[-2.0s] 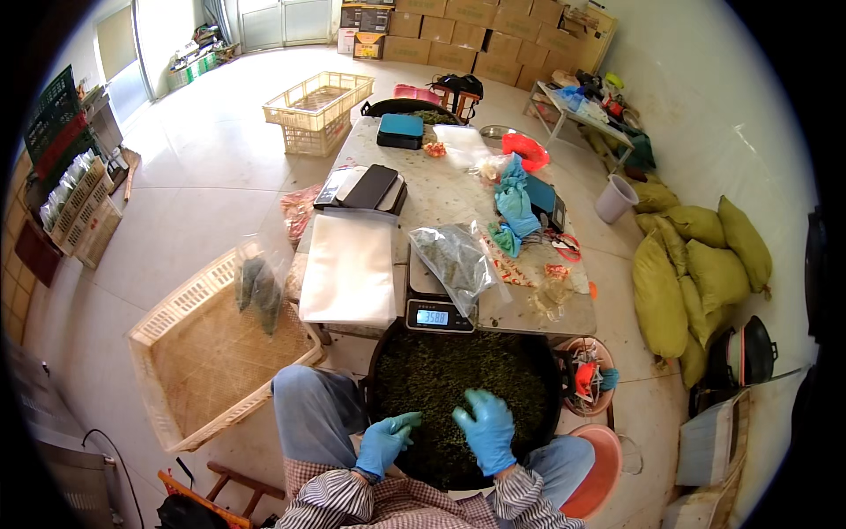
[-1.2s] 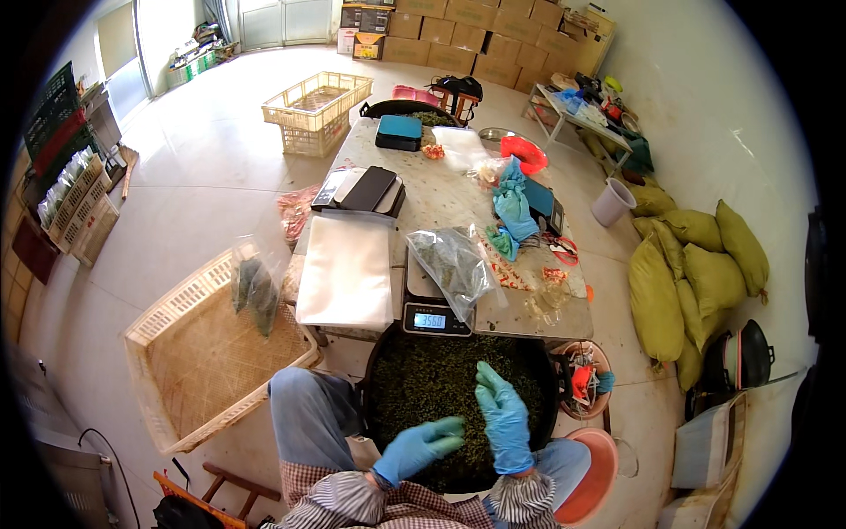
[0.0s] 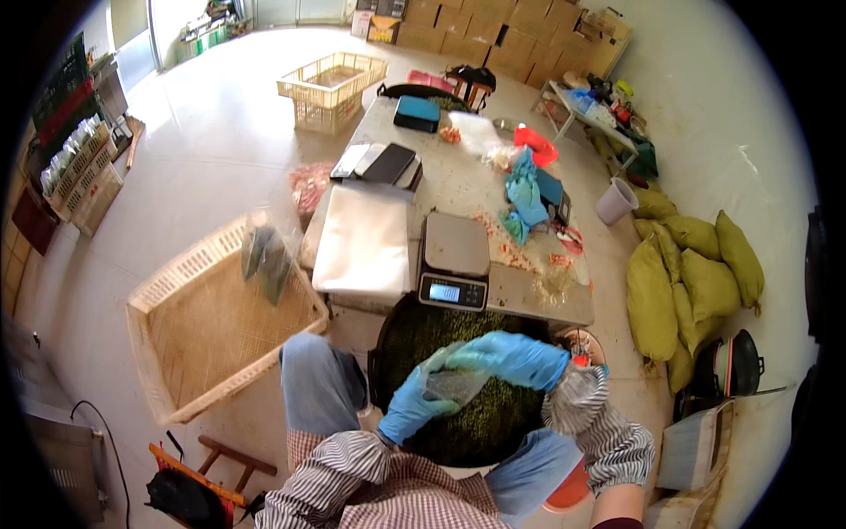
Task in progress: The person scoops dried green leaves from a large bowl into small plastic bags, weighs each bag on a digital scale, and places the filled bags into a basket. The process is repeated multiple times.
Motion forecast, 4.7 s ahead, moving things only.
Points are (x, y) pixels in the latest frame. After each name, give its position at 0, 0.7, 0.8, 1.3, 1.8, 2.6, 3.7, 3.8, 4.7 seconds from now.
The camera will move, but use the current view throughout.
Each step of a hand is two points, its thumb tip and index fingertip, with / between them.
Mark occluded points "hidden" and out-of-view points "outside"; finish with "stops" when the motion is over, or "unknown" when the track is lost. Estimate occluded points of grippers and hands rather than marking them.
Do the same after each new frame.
clear plastic bag filled with green leaves: (453, 382) (365, 319) (289, 280) (285, 284) (301, 299) (291, 295) stops
clear plastic bag: (364, 242) (364, 242) (364, 242) (364, 242) (364, 242) (364, 241) (418, 372) (421, 375) (350, 346)
left hand: (463, 404)/(449, 345) (316, 316)/(335, 295) (248, 281)/(258, 256) (313, 300)/(297, 282) (269, 280)/(271, 282) (351, 287)/(352, 280) (401, 390)/(400, 391) (417, 416)/(417, 417) (321, 344)/(327, 338)
right hand: (462, 363)/(453, 361) (527, 333)/(510, 307) (529, 323)/(514, 305) (469, 377)/(460, 374) (449, 377)/(440, 373) (455, 396)/(449, 390) (446, 407)/(459, 385) (431, 404)/(445, 385) (393, 342)/(403, 319)

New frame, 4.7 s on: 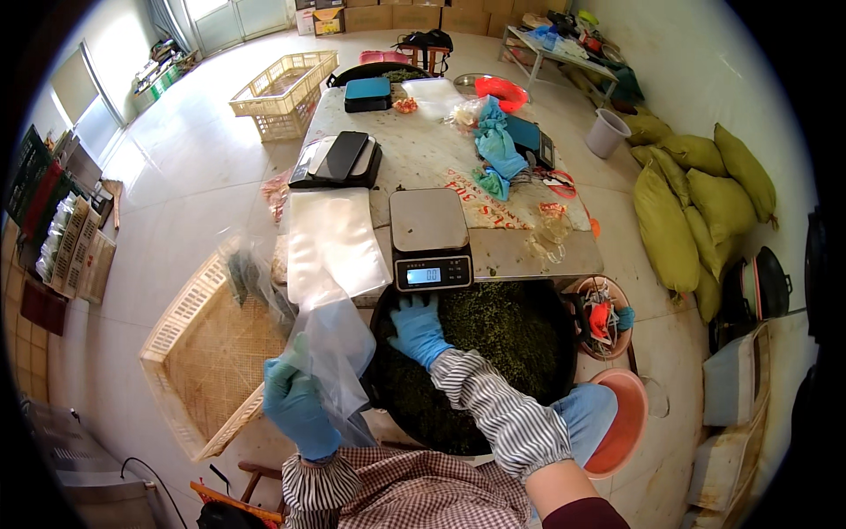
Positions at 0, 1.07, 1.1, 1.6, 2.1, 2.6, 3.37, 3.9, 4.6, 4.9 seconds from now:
clear plastic bag: (333, 357) (321, 344) (321, 344) (320, 343) (320, 343) (319, 342) (318, 341) (317, 340) (330, 342) (327, 339)
left hand: (299, 363)/(302, 357) (299, 353)/(296, 345) (300, 353)/(297, 345) (297, 353)/(295, 345) (298, 352)/(301, 352) (299, 351)/(301, 350) (302, 352)/(303, 353) (303, 348)/(306, 356) (294, 349)/(295, 341) (293, 352)/(293, 348)
right hand: (393, 336)/(400, 310) (474, 338)/(466, 332) (477, 339)/(469, 332) (476, 331)/(464, 319) (456, 323)/(460, 323) (498, 329)/(487, 329) (461, 306)/(455, 311) (449, 322)/(450, 317) (610, 334)/(612, 339) (595, 337)/(603, 339)

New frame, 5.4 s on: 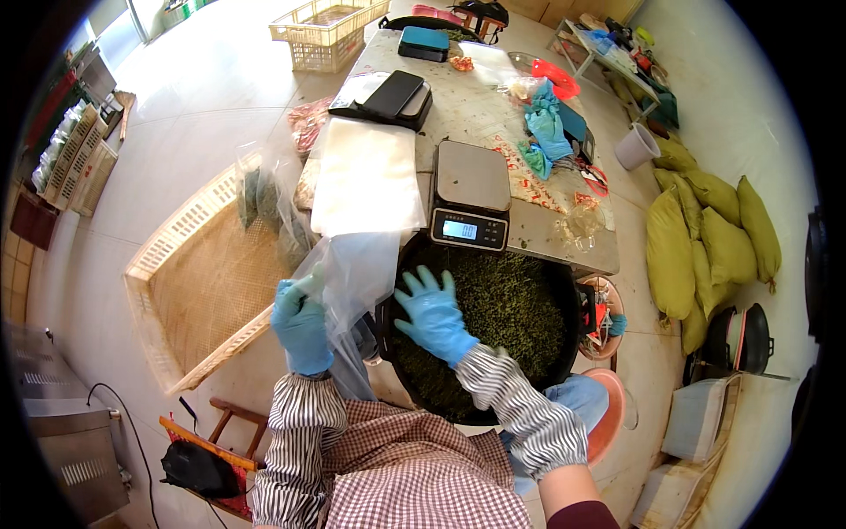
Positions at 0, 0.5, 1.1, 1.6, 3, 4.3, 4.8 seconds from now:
right hand: (399, 319)/(402, 290) (500, 316)/(506, 305) (515, 373)/(514, 366) (626, 443)/(622, 447) (543, 321)/(545, 298) (549, 318)/(545, 307) (553, 327)/(545, 317)

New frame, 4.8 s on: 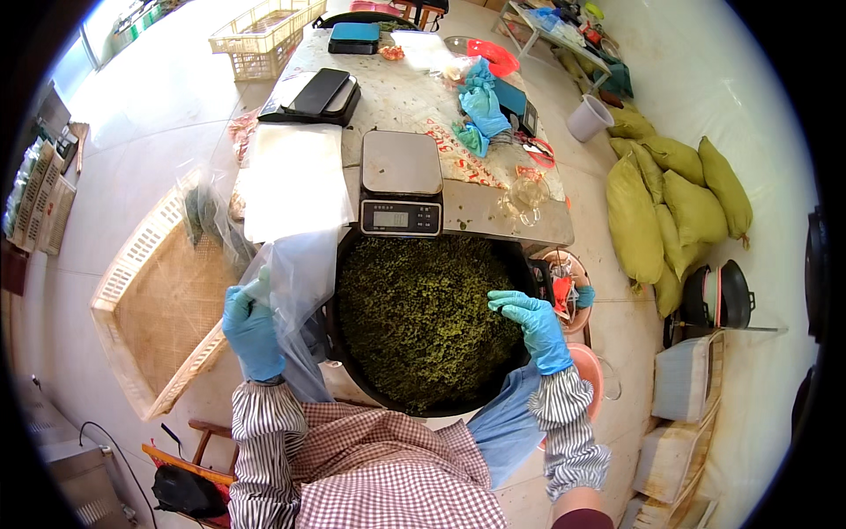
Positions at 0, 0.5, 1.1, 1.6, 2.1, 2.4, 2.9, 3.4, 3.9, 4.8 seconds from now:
clear plastic bag: (296, 278) (297, 277) (311, 279) (377, 302) (390, 296) (385, 303) (385, 309) (387, 303) (401, 293) (453, 325)
handful of dried green leaves: hidden hidden hidden hidden (476, 300) (474, 308) (465, 316) (468, 310) (471, 305) (453, 324)
left hand: (261, 291)/(262, 276) (260, 291)/(262, 276) (285, 296)/(289, 283) (370, 297)/(373, 284) (422, 285)/(426, 272) (443, 296)/(440, 284) (448, 297)/(454, 286) (453, 296)/(459, 291) (461, 294)/(466, 281) (444, 290)/(457, 284)
right hand: (506, 306)/(497, 297) (594, 292)/(610, 280) (461, 283)/(473, 259) (413, 389)/(417, 349) (469, 314)/(474, 286) (486, 325)/(481, 292) (456, 329)/(471, 305) (458, 319)/(486, 285) (460, 306)/(493, 276) (510, 289)/(510, 282)

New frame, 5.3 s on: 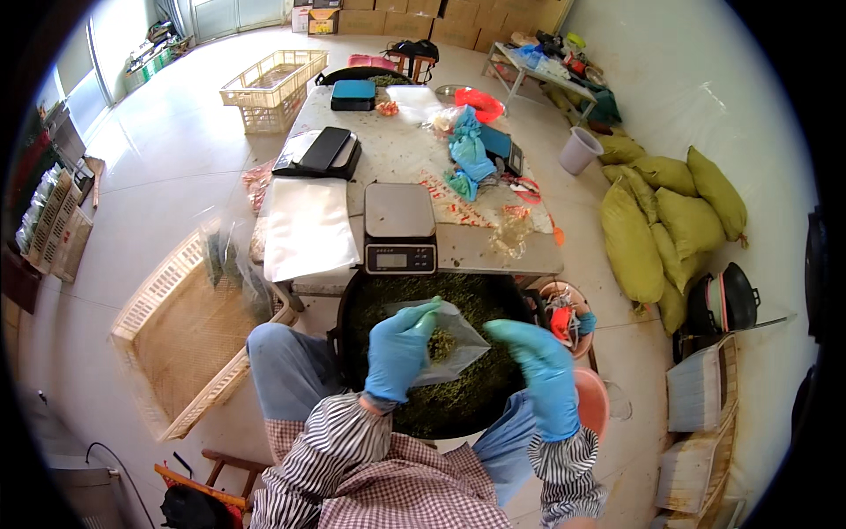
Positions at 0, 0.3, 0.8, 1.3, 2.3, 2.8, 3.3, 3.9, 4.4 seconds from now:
clear plastic bag: (443, 344) (419, 359) (402, 348) (345, 349) (354, 362) (348, 364) (353, 366) (362, 361) (360, 362)
handful of dried green leaves: (439, 345) (417, 347) (382, 350) (351, 352) (354, 377) (349, 382) (357, 379) (359, 372) (358, 371)
left hand: (434, 316)/(440, 302) (487, 376)/(490, 365) (400, 325)/(397, 310) (308, 318)/(309, 304) (335, 371)/(331, 350) (320, 378)/(320, 347) (331, 376)/(330, 347) (339, 367)/(336, 342) (339, 370)/(337, 342)
right hand: (513, 345)/(499, 330) (429, 355)/(461, 336) (412, 350)/(395, 329) (420, 414)/(437, 362) (405, 315)/(407, 313) (418, 374)/(408, 360) (398, 319)/(398, 307) (425, 300)/(420, 292) (426, 304)/(424, 299)

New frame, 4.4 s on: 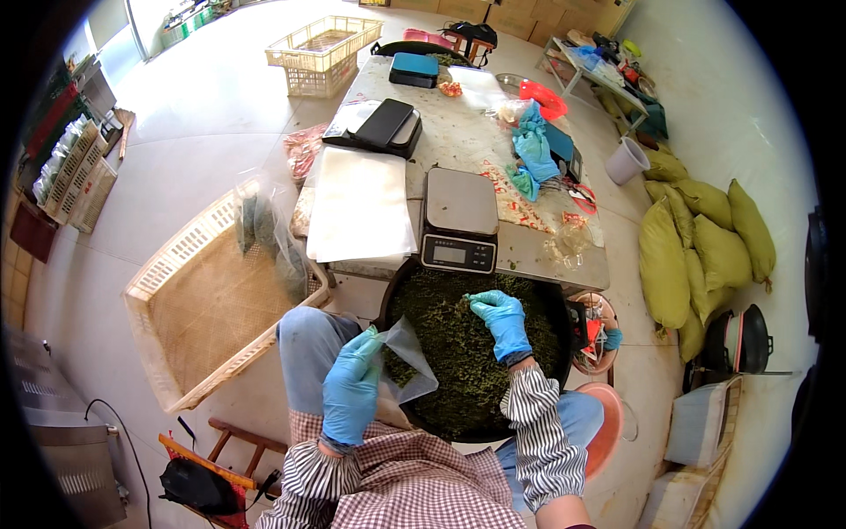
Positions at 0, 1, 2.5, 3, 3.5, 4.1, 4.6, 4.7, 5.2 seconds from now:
left hand: (378, 367)/(381, 338) (372, 365)/(375, 340) (363, 373)/(363, 341) (368, 369)/(370, 340) (363, 371)/(366, 339) stops
right hand: (471, 303)/(470, 297) (506, 330)/(510, 319) (417, 314)/(415, 291) (493, 353)/(494, 341) (483, 296)/(489, 281) (539, 350)/(549, 335) (491, 357)/(505, 329) (482, 360)/(490, 337) (536, 339)/(536, 324)

